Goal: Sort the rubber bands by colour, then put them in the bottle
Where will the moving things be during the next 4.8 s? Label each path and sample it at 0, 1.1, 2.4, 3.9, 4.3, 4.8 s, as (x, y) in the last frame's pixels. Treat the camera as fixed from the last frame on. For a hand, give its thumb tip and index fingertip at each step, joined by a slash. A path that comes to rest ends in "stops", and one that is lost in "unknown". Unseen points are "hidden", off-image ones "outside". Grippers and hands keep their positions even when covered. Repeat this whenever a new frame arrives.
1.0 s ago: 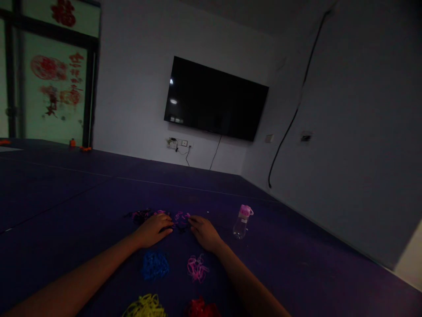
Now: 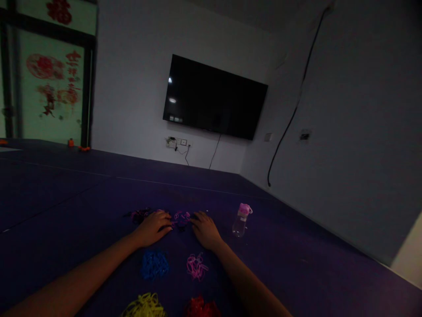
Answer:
left hand: (172, 229)/(174, 228) (173, 238)/(180, 228) (173, 237)/(181, 230) (174, 232)/(175, 230) stops
right hand: (193, 228)/(189, 221) (191, 235)/(179, 226) (191, 225)/(186, 218) (177, 227)/(172, 219) (177, 227)/(175, 215) (184, 217)/(183, 219)

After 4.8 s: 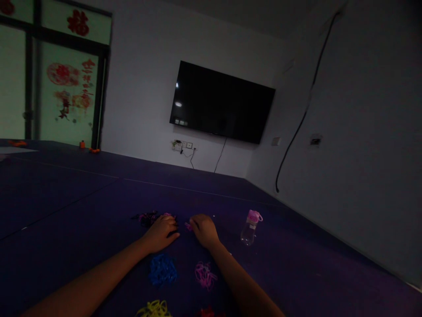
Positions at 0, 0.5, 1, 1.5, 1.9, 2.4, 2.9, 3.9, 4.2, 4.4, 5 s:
bunch of pink rubber bands: (189, 226) (191, 228) (191, 235) (192, 244) (193, 252) (195, 253) (195, 253) (195, 253) (195, 253) (194, 253) (196, 260)
right hand: (190, 222)/(189, 224) (198, 225)/(189, 221) (185, 232)/(181, 229) unknown

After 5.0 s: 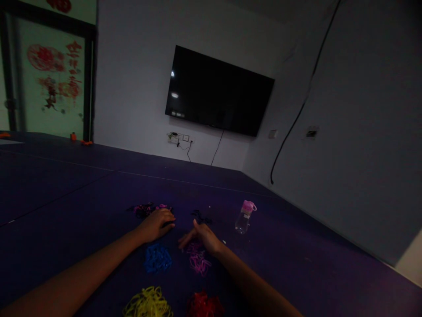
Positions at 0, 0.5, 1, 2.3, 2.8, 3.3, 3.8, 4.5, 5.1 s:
left hand: (176, 226)/(177, 222) (175, 226)/(177, 223) (175, 226)/(176, 223) (166, 215)/(167, 219) (171, 219)/(176, 219) (175, 221)/(173, 226) (173, 220)/(176, 217) (172, 216)/(175, 214) (172, 223)/(178, 216)
right hand: (196, 219)/(184, 250) (201, 216)/(184, 242) (192, 225)/(183, 250) (191, 219)/(185, 230) (183, 220)/(184, 230) (184, 225)/(179, 228) stops

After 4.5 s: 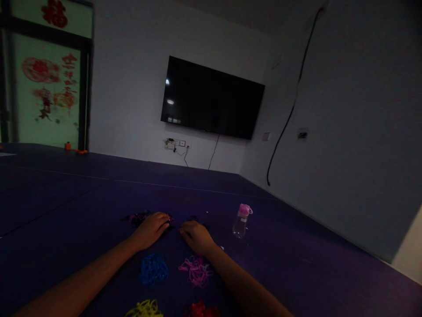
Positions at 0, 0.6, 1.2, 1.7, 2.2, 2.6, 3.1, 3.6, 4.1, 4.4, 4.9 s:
small clump of pink rubber bands: hidden hidden hidden hidden (179, 224) (183, 226) (187, 238) (192, 254) hidden hidden hidden
left hand: (169, 223)/(173, 221) (170, 231)/(175, 223) (171, 231)/(175, 227) (171, 233)/(177, 229) (172, 233)/(176, 231) (168, 225)/(172, 222) (168, 225)/(172, 222) (168, 225)/(171, 222) (165, 219)/(166, 225) (166, 221)/(167, 226) (160, 211)/(161, 217)
right hand: (181, 232)/(177, 235) (181, 232)/(177, 235) (179, 235)/(173, 225) (177, 238)/(173, 227) (179, 234)/(176, 227) (184, 225)/(183, 232) (184, 234)/(174, 233) (181, 231)/(181, 243) (180, 237)/(176, 246) (178, 251)/(172, 260) (181, 261)/(174, 268)

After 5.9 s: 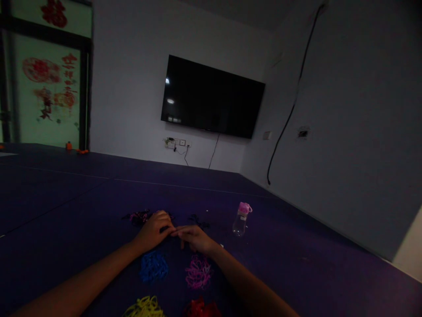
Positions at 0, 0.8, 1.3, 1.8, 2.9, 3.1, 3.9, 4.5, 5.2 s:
left hand: (176, 229)/(173, 234) (157, 213)/(159, 214) (162, 222)/(168, 223) (161, 224)/(165, 226) (162, 223)/(168, 227) (162, 224)/(168, 225) (161, 221)/(170, 220) (161, 225)/(168, 224) (160, 223)/(170, 221)
right hand: (177, 234)/(170, 239) (181, 236)/(190, 246) (181, 224)/(184, 241) stops

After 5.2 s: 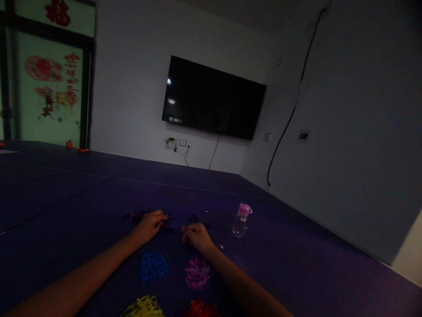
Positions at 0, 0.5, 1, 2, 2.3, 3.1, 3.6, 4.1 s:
pink rubber band: hidden hidden (169, 216) (179, 227) (182, 231) (183, 245) (184, 255) (184, 255)
left hand: (160, 223)/(169, 221) (161, 220)/(170, 219) (164, 220)/(174, 217) (174, 237)/(187, 233) (174, 240)/(186, 233) (157, 210)/(160, 207) (155, 210)/(157, 209) (154, 210)/(156, 210)
right hand: (181, 225)/(182, 241) (181, 225)/(182, 242) (181, 226)/(182, 241) (176, 237)/(177, 243) (176, 238)/(175, 241) (182, 242)/(170, 245) (186, 232)/(178, 234) (181, 240)/(175, 245)

